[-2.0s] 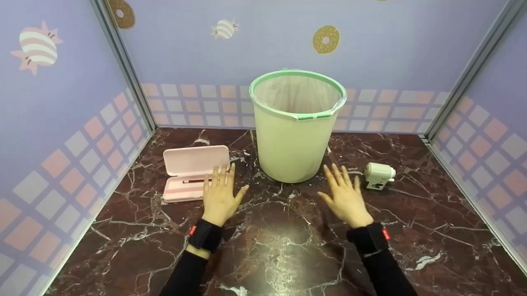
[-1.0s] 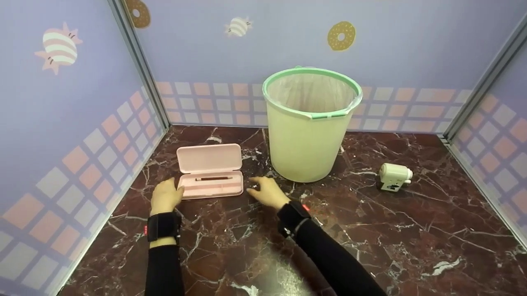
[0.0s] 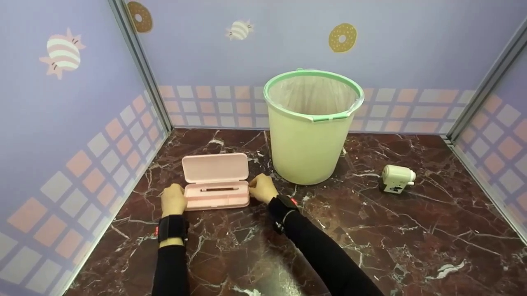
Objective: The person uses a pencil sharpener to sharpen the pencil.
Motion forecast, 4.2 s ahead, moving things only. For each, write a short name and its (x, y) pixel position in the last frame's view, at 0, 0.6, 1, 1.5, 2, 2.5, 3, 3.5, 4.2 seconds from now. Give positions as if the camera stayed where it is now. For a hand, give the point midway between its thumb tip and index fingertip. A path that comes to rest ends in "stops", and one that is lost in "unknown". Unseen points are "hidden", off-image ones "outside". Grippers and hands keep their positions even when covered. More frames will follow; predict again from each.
pink pencil case: (216, 182) (226, 188) (242, 191) (262, 195) (281, 201) (288, 203) stops
dark red pencil: (219, 189) (229, 193) (246, 196) (265, 200) (283, 206) (288, 209) (289, 209) (291, 210) (292, 213)
left hand: (181, 193) (190, 200) (206, 202) (225, 207) (243, 211) (247, 215) (256, 203) (276, 208) (279, 205)
right hand: (247, 185) (258, 191) (274, 196) (293, 203) (313, 213) (320, 217) stops

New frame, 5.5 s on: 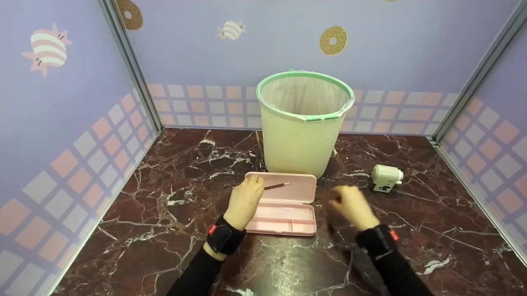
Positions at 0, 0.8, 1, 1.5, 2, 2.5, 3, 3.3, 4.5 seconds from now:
dark red pencil: (272, 187) (271, 188) (272, 187) (273, 189) (270, 189) (269, 188) (270, 191) (274, 193) (306, 204)
white hand-crank pencil sharpener: (385, 178) (382, 178) (383, 178) (383, 179) (374, 189) (358, 203) (344, 209) (338, 212) (337, 212)
left hand: (255, 182) (254, 183) (254, 183) (254, 184) (253, 184) (251, 183) (253, 185) (257, 188) (288, 199)
right hand: (328, 195) (379, 168) (380, 170) (378, 170) (370, 180) (354, 194) (342, 201) (335, 205) (334, 204)

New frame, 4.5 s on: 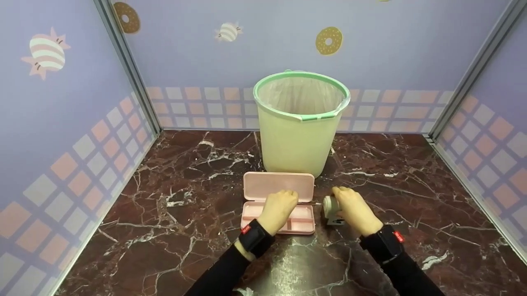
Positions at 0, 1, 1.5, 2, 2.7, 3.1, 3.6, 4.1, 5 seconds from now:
dark red pencil: (305, 203) (310, 201) (316, 202) (317, 201) (316, 201) (310, 200) (302, 199) stops
left hand: (287, 198) (296, 198) (301, 199) (304, 198) (303, 196) (321, 196) (334, 199) (333, 199) (333, 193)
right hand: (332, 202) (329, 200) (327, 201) (328, 200) (327, 199) (334, 197) (344, 207) (346, 214) (351, 188)

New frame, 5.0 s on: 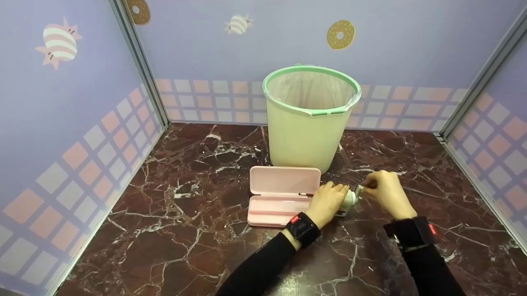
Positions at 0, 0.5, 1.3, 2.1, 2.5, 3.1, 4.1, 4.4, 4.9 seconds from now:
right hand: (359, 185) (352, 192) (353, 206) (355, 213) (360, 205) (359, 189) (353, 188) (352, 202) (353, 211)

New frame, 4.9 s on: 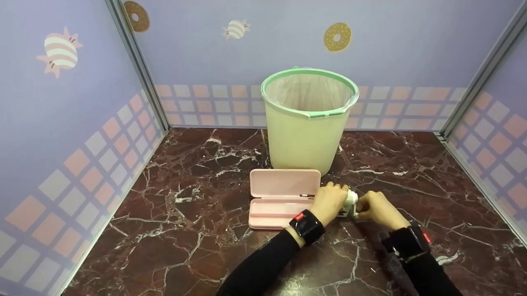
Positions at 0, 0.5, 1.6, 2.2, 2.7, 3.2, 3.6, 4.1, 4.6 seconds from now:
right hand: (353, 212) (356, 213) (360, 189) (354, 180) (353, 188) (353, 201) (355, 211) (363, 210) (360, 203)

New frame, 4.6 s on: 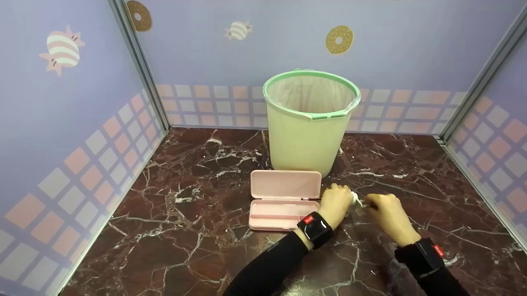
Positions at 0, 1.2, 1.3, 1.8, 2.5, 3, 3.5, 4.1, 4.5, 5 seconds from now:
right hand: (361, 205) (356, 181) (356, 181) (354, 184) (353, 195) (354, 208) (358, 215) (360, 214) (362, 214) (360, 208)

